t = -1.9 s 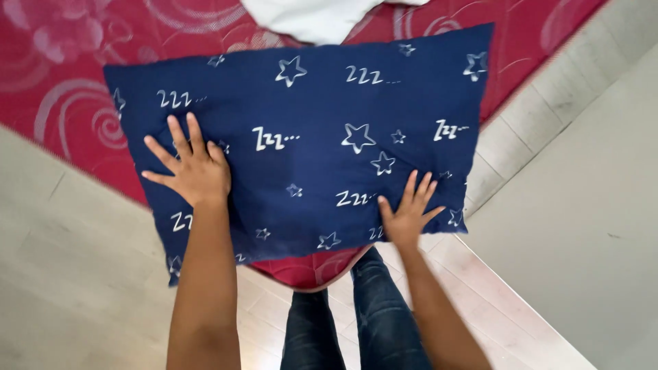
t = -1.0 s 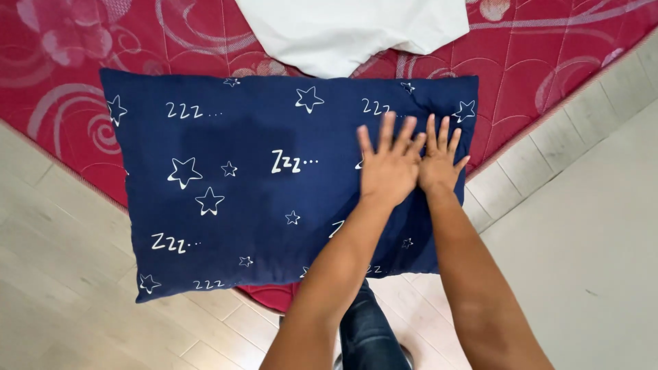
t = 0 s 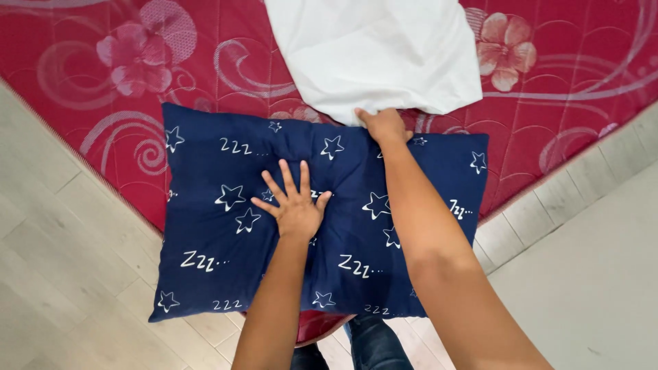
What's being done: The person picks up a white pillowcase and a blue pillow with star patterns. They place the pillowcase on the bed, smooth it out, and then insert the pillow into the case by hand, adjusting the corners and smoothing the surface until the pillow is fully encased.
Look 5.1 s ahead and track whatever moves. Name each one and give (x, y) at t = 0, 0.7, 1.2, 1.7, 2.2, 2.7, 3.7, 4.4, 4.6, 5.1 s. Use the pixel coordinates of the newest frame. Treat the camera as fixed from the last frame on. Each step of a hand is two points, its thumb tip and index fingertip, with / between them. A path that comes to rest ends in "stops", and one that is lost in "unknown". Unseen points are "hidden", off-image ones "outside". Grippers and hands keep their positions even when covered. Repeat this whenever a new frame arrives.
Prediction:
white pillowcase: (372, 49) (370, 144) (354, 171) (369, 141) (328, 196) (327, 197) (326, 182) (319, 181) (332, 184) (319, 183)
left hand: (330, 193)/(302, 162) (322, 190)/(300, 163) (153, 184)/(226, 161) (187, 108)/(187, 72) (205, 277)/(208, 259) (256, 279)/(240, 264) (260, 220)/(245, 194) (380, 184)/(381, 156) (244, 159)/(235, 134) (397, 210)/(397, 183)
right hand: (358, 112)/(380, 114) (447, 226)/(452, 174) (444, 271)/(438, 262) (597, 178)/(576, 145) (444, 269)/(441, 278) (423, 273)/(442, 263) (296, 215)/(295, 188) (416, 182)/(434, 160) stops

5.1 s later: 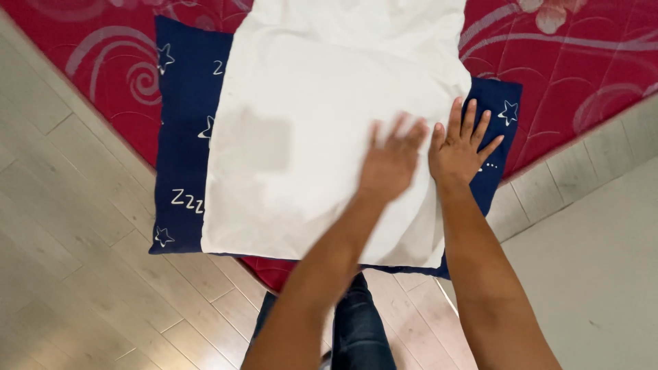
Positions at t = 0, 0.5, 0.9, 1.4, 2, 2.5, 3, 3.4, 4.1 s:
white pillowcase: (334, 118) (354, 118) (329, 177) (331, 170) (323, 166) (347, 159) (328, 163) (342, 166) (343, 164)
left hand: (418, 153)/(421, 122) (262, 50)/(238, 46) (189, 239)/(192, 229) (219, 144)/(215, 139) (204, 68)/(205, 70) (235, 28)/(217, 21) (396, 150)/(404, 121) (258, 98)/(242, 68) (262, 98)/(249, 68)
right hand: (438, 124)/(460, 100) (466, 77)/(465, 72) (447, 255)/(438, 231) (456, 174)/(425, 177) (445, 173)/(456, 172) (483, 96)/(496, 91) (426, 152)/(450, 131) (310, 154)/(315, 122) (396, 137)/(412, 109)

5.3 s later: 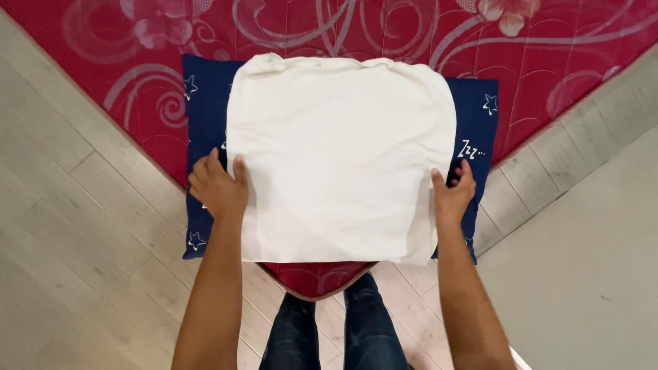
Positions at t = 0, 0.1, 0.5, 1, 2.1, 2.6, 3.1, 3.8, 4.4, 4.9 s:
white pillowcase: (337, 161) (339, 163) (345, 165) (334, 232) (362, 103) (349, 145) (344, 143) (344, 142) (338, 137) (345, 143)
left hand: (238, 159)/(211, 149) (245, 140)/(219, 127) (223, 150)/(237, 134) (238, 206)/(220, 196) (203, 195)/(209, 178) (238, 183)/(230, 184) (398, 189)/(390, 160) (273, 139)/(250, 120) (349, 129)/(332, 104) (284, 87)/(268, 66)
right hand: (432, 171)/(459, 158) (434, 153)/(466, 142) (470, 159)/(464, 146) (434, 222)/(443, 222) (515, 193)/(508, 177) (452, 182)/(447, 182) (417, 191)/(431, 169) (371, 179)/(381, 155) (421, 109)/(436, 91) (427, 105)/(441, 87)

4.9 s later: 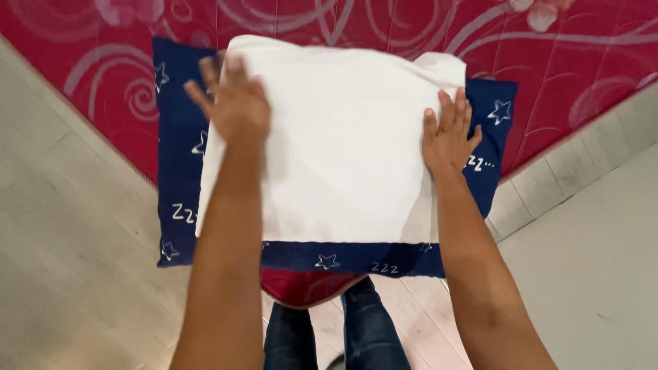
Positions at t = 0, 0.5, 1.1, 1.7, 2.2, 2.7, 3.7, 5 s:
white pillowcase: (334, 144) (340, 139) (328, 179) (327, 174) (335, 175) (334, 176) (330, 176) (348, 150)
left hand: (265, 76)/(246, 48) (173, 65)/(175, 81) (201, 168)/(189, 163) (429, 201)/(424, 165) (245, 158)/(225, 128) (247, 156)/(228, 126) (213, 169)/(204, 164) (150, 161)/(143, 156)
right hand: (430, 105)/(448, 83) (518, 91)/(504, 93) (459, 177)/(457, 178) (390, 186)/(417, 162) (326, 189)/(344, 160) (404, 179)/(426, 153) (458, 179)/(469, 177) (528, 196)/(521, 177)

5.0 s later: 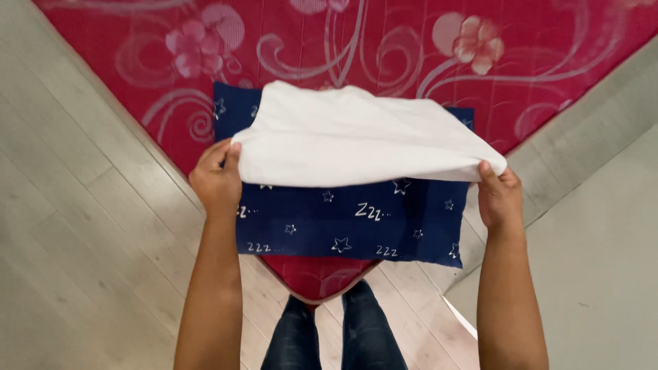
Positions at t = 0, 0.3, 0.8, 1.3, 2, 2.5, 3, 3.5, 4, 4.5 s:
white pillowcase: (360, 136) (381, 122) (408, 279) (364, 155) (366, 145) (365, 148) (363, 155) (359, 159) stops
left hand: (236, 144)/(230, 142) (175, 97)/(175, 90) (131, 275)/(128, 258) (255, 90)/(240, 77) (297, 167)/(292, 165) (286, 177)/(279, 180) (309, 195)/(283, 182) (357, 180)/(352, 155) (292, 171)/(279, 148) (373, 158)/(362, 135)
right hand: (478, 163)/(475, 155) (552, 160)/(554, 139) (610, 318)/(608, 300) (472, 129)/(491, 117) (425, 195)/(428, 195) (433, 205)/(436, 204) (425, 207)/(440, 194) (410, 186)/(424, 170) (304, 173)/(308, 150) (412, 155)/(427, 138)

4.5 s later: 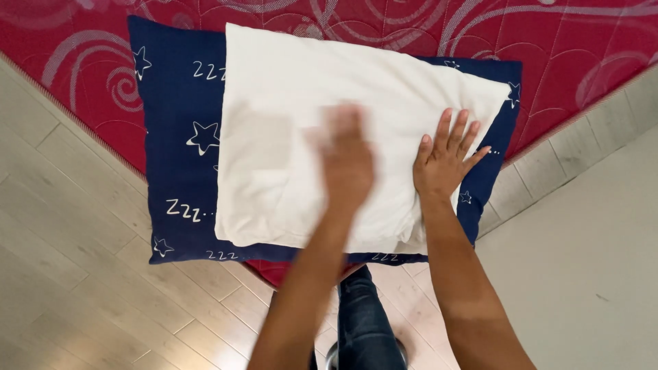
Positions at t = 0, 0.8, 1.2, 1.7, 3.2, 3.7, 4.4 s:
white pillowcase: (344, 142) (344, 148) (342, 147) (348, 152) (339, 151) (343, 161) (350, 352)
left hand: (367, 147)/(351, 112) (336, 105)/(319, 74) (299, 170)/(281, 142) (256, 177)/(232, 148) (427, 195)/(431, 164) (257, 228)/(225, 192) (324, 364)/(331, 342)
right hand: (423, 136)/(448, 112) (420, 136)/(443, 111) (420, 137)/(442, 112) (254, 202)/(256, 171) (414, 202)/(435, 179) (405, 224)/(427, 200) (374, 348)/(364, 328)

